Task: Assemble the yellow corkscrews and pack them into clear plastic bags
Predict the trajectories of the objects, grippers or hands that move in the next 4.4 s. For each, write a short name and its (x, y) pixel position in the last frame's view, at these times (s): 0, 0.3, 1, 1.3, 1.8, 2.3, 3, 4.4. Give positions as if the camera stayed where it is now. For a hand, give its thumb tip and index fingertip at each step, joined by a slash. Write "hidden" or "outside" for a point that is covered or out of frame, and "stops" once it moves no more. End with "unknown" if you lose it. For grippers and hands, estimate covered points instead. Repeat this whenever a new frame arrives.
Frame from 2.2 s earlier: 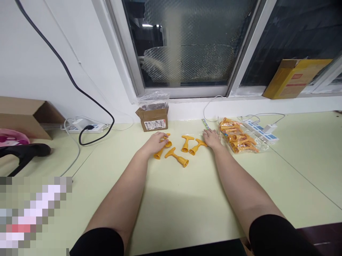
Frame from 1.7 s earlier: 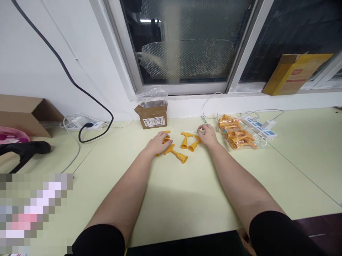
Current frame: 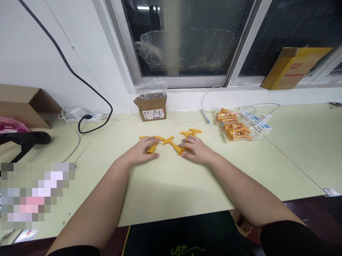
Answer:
yellow T-handled corkscrew: (144, 139) (147, 140) (143, 144) (138, 141) (142, 143) (140, 146) (134, 144) (148, 152)
yellow T-handled corkscrew: (153, 146) (158, 146) (154, 139) (148, 137) (153, 139) (148, 140) (143, 138) (158, 142)
yellow T-handled corkscrew: (175, 146) (174, 148) (174, 152) (167, 147) (171, 152) (168, 151) (159, 149) (174, 158)
yellow T-handled corkscrew: (186, 136) (184, 139) (177, 145) (179, 143) (177, 146) (173, 149) (166, 147) (183, 155)
yellow T-handled corkscrew: (194, 133) (191, 134) (179, 138) (179, 139) (178, 139) hidden hidden hidden
left hand: (159, 154)/(161, 141) (168, 154)/(168, 142) (173, 160)/(174, 146) (166, 156)/(168, 144) (168, 161)/(171, 144) (174, 160)/(175, 145) (167, 156)/(168, 144) (176, 171)/(177, 147)
right hand: (183, 156)/(179, 147) (183, 157)/(179, 151) (177, 166)/(170, 151) (187, 150)/(184, 141) (178, 163)/(172, 150) (178, 162)/(173, 150) (194, 143)/(192, 139) (230, 131)/(232, 131)

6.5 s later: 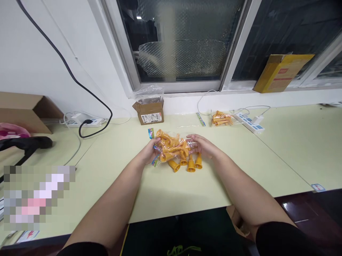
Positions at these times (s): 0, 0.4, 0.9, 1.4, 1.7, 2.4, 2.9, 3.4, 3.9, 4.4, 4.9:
clear plastic bag with colorful header: (172, 146) (178, 134) (188, 116) (176, 138) (163, 145) (158, 144) (156, 144) (155, 142) (155, 142) (155, 141) (162, 146)
pair of yellow corkscrews: hidden hidden (199, 138) (209, 142) (210, 141) (212, 151) (208, 148) stops
yellow T-handled corkscrew: hidden hidden hidden hidden (187, 148) (187, 148) (187, 145) (191, 145) (184, 146) (180, 145) (180, 145)
pair of yellow corkscrews: hidden hidden hidden hidden hidden (159, 144) (160, 142) (159, 140) (158, 140) (158, 140) (168, 145)
left hand: (161, 139)/(165, 137) (180, 122)/(179, 127) (184, 93)/(185, 100) (174, 129)/(164, 122) (159, 135)/(154, 134) (152, 135)/(150, 134) (150, 134)/(147, 133) (148, 133)/(148, 133) (147, 134)/(147, 133) (148, 134)/(148, 132) (157, 137)/(154, 132)
right hand: (190, 136)/(188, 138) (191, 134)/(186, 138) (197, 130)/(185, 135) (195, 134)/(195, 136) (203, 132)/(203, 133) (206, 143)/(204, 136) (192, 148)/(191, 147) (195, 142)/(189, 143) (189, 148)/(184, 141) (188, 154)/(188, 147) (189, 139)/(187, 139)

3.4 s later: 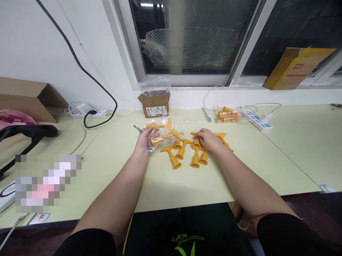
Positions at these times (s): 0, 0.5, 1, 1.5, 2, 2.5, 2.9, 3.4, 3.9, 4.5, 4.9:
yellow T-handled corkscrew: (196, 158) (196, 158) (197, 164) (200, 160) (200, 160) (200, 160) (200, 160) (200, 160) (205, 162) (202, 157) (202, 157)
clear plastic bag with colorful header: (161, 134) (161, 134) (161, 134) (170, 138) (174, 142) (158, 134) (156, 130) (161, 134) (161, 134) (167, 132) (179, 138)
yellow T-handled corkscrew: (196, 140) (189, 141) (187, 139) (187, 139) (187, 139) (187, 139) (187, 139) (187, 139) (187, 139) hidden hidden
pair of yellow corkscrews: (164, 133) (163, 133) (163, 133) (174, 139) (178, 142) (192, 135) (199, 151) (185, 149) stops
left hand: (153, 126)/(153, 125) (153, 126)/(153, 125) (153, 126)/(153, 125) (164, 130)/(160, 125) (171, 135)/(162, 130) (150, 123)/(142, 127) (141, 123)/(138, 125) (146, 125)/(142, 126) (145, 125)/(142, 126) (149, 124)/(148, 125) (161, 126)/(163, 124)
right hand: (200, 137)/(194, 138) (193, 143)/(189, 136) (193, 149)/(193, 142) (196, 133)/(194, 133) (189, 143)/(184, 138) (198, 130)/(200, 135) (201, 141)/(207, 144) (187, 141)/(188, 136) (202, 151)/(203, 146) (200, 136)/(199, 129) (197, 133)/(203, 126)

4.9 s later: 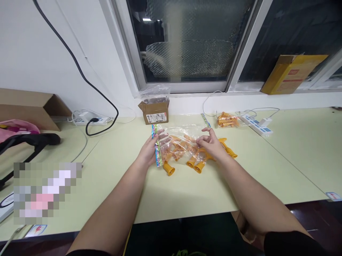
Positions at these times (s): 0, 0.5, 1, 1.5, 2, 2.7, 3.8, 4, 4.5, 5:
clear plastic bag with colorful header: (178, 144) (180, 144) (179, 141) (180, 138) (182, 135) (180, 139) (180, 137) (180, 135) (185, 158) (182, 163)
left hand: (161, 133)/(162, 131) (160, 136)/(152, 131) (163, 138)/(162, 136) (169, 147)/(166, 136) (168, 150)/(164, 130) (161, 136)/(159, 134) (169, 140)/(161, 126) (169, 140)/(160, 125) (168, 147)/(170, 136) (169, 142)/(169, 140)
right hand: (197, 140)/(203, 132) (201, 137)/(208, 131) (200, 138)/(201, 138) (199, 137)/(199, 140) (204, 135)/(205, 137) (199, 141)/(203, 135) (194, 139)/(193, 134) (197, 138)/(198, 128) (211, 132)/(207, 131) (199, 145)/(200, 147)

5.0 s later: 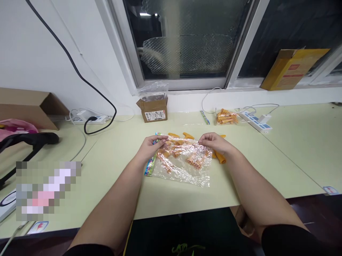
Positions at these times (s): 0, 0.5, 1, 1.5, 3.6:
clear plastic bag with colorful header: (181, 161) (185, 175) (189, 178) (183, 131) hidden
left hand: (168, 140)/(168, 138) (174, 151)/(176, 144) (178, 154)/(179, 143) (170, 141)/(166, 135) (163, 140)/(160, 136)
right hand: (198, 143)/(199, 144) (198, 151)/(195, 152) (192, 157)/(190, 153) (199, 135)/(203, 130) unknown

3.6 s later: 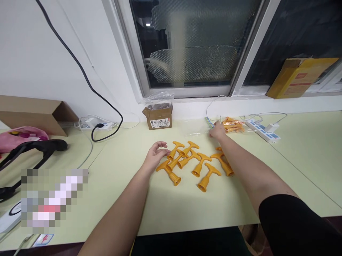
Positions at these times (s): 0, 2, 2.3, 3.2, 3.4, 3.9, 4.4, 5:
clear plastic bag with colorful header: (234, 126) hidden (231, 133) (232, 126) (217, 142) (193, 155) (187, 148) (193, 144)
bunch of yellow corkscrews: (233, 126) hidden (228, 133) (230, 126) (214, 141) (189, 155) (183, 152) (188, 154)
left hand: (168, 149)/(165, 145) (173, 154)/(172, 149) (174, 155)/(172, 150) (175, 155)/(173, 151) (175, 153)/(173, 147) (177, 150)/(179, 143) (173, 151)/(174, 139) (175, 152)/(177, 140)

